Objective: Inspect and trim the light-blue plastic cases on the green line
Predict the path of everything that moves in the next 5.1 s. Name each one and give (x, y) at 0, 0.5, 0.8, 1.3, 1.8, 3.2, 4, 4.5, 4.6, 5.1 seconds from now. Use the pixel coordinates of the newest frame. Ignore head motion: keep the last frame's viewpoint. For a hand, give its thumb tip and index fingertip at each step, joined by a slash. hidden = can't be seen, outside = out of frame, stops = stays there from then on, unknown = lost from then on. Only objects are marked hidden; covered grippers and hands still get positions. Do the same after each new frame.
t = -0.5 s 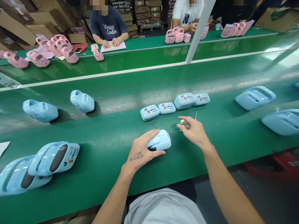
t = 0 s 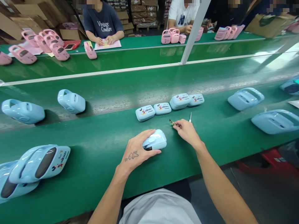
small flat yellowish blade: (173, 124) (174, 142) (173, 142) (172, 141) (171, 144) (164, 147) (165, 147) (162, 150) (168, 142) (176, 128)
right hand: (175, 126)/(173, 125) (166, 144)/(165, 145) (166, 144)/(163, 145) (166, 142)/(164, 145) (167, 143)/(163, 148) (161, 145)/(159, 151) (162, 146)/(159, 151) (162, 147)/(159, 155) (164, 143)/(164, 147) (165, 148)/(163, 121)

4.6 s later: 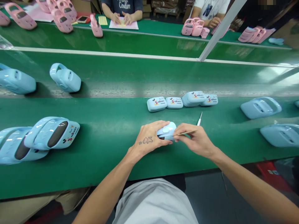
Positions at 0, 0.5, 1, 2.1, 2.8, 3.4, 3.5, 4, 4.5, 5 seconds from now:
light-blue Mickey case with handle: (166, 132) (168, 130) (168, 126) (158, 129) (155, 133) (161, 136) stops
small flat yellowish blade: (182, 134) (187, 124) (187, 124) (187, 124) (187, 124) (187, 124) (187, 124) (189, 122) (186, 125) (192, 139)
white-handled trimming tool: (199, 120) (199, 120) (199, 120) (199, 120) (199, 120) (199, 120) (199, 120) (199, 120) (193, 120) (197, 131)
left hand: (171, 143)/(170, 123) (172, 141)/(171, 121) (173, 138)/(165, 121) (158, 138)/(153, 123) (146, 140)/(152, 127) (159, 150)/(155, 118) (163, 150)/(166, 123) (166, 146)/(168, 128) stops
right hand: (177, 134)/(177, 139) (174, 140)/(177, 113) (178, 138)/(170, 124) (171, 120)/(159, 116) (158, 144)/(162, 115) (165, 147)/(155, 127) (165, 148)/(155, 132) (186, 123)/(186, 120) (189, 128)/(192, 121) (191, 139)/(195, 131)

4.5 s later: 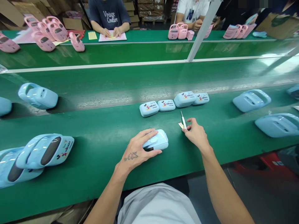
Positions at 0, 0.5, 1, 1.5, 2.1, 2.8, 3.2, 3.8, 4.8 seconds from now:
small flat yellowish blade: (181, 126) (188, 140) (184, 135) (184, 138) (190, 136) (168, 150) (166, 149) (165, 148) (181, 120)
white-handled trimming tool: (184, 121) (189, 132) (185, 130) (188, 125) stops
right hand: (184, 129)/(186, 122) (186, 140)/(190, 132) (184, 137)/(186, 133) (175, 138)/(175, 138) (181, 136)/(182, 139) (163, 147)/(158, 152) (162, 147)/(158, 152) (161, 147)/(158, 152) (171, 128)/(174, 121)

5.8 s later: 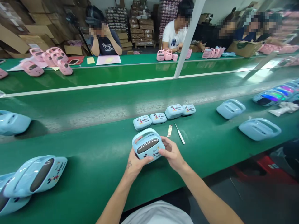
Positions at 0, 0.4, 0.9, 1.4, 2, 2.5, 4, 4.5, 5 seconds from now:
light-blue Mickey case with handle: (149, 146) (151, 149) (151, 148) (142, 151) (143, 159) (143, 156) (154, 150) stops
small flat yellowish blade: (170, 131) (170, 131) (170, 131) (170, 131) (170, 131) (170, 131) (175, 145) (172, 151) (173, 152)
left hand: (151, 155)/(141, 136) (155, 158)/(148, 140) (155, 156)/(148, 141) (133, 155)/(142, 146) (132, 164)/(142, 155) (135, 165)/(142, 153) (160, 161)/(159, 141) stops
right hand: (159, 150)/(157, 139) (164, 133)/(151, 139) (163, 134)/(155, 146) (153, 145)/(146, 137) (155, 154)/(147, 141) (148, 177)/(155, 142) (168, 147)/(168, 147) (165, 153)/(163, 154) (165, 153)/(163, 155)

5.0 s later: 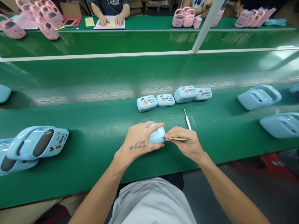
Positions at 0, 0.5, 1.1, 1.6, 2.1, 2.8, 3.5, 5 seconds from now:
light-blue Mickey case with handle: (156, 133) (156, 133) (156, 133) (156, 133) (153, 133) (163, 128) (102, 74) (90, 74)
small flat yellowish blade: (177, 138) (176, 138) (188, 126) (178, 121) stops
light-blue speaker case with handle: (281, 126) (281, 126) (281, 126) (281, 126) (281, 126) (281, 126) (281, 126) (266, 123)
left hand: (161, 145)/(162, 124) (162, 145)/(163, 125) (161, 144)/(163, 125) (159, 147)/(158, 122) (154, 142)/(145, 123) (163, 140)/(157, 122) (112, 77)/(97, 73) unknown
right hand: (167, 139)/(165, 140) (168, 138)/(164, 141) (176, 129)/(177, 128) (163, 143)/(161, 118) (165, 135)/(159, 121) (181, 118)/(165, 121) outside (277, 109)/(276, 113)

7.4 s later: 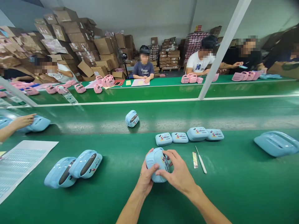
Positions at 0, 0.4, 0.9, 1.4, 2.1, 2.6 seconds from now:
light-blue speaker case with handle: (156, 166) (159, 166) (165, 163) (169, 161) (177, 169) (175, 173)
light-blue Mickey cover: (164, 164) (166, 167) (157, 165) (157, 163) (177, 174) (177, 176)
left hand: (156, 163)/(152, 150) (158, 165)/(155, 151) (151, 160)/(161, 154) (149, 159)/(161, 147) (166, 177)/(166, 154) (173, 175)/(166, 156)
right hand: (158, 172)/(160, 153) (163, 186)/(161, 153) (182, 158)/(179, 148) (200, 161)/(196, 153) (168, 199)/(169, 162) (171, 200)/(172, 162)

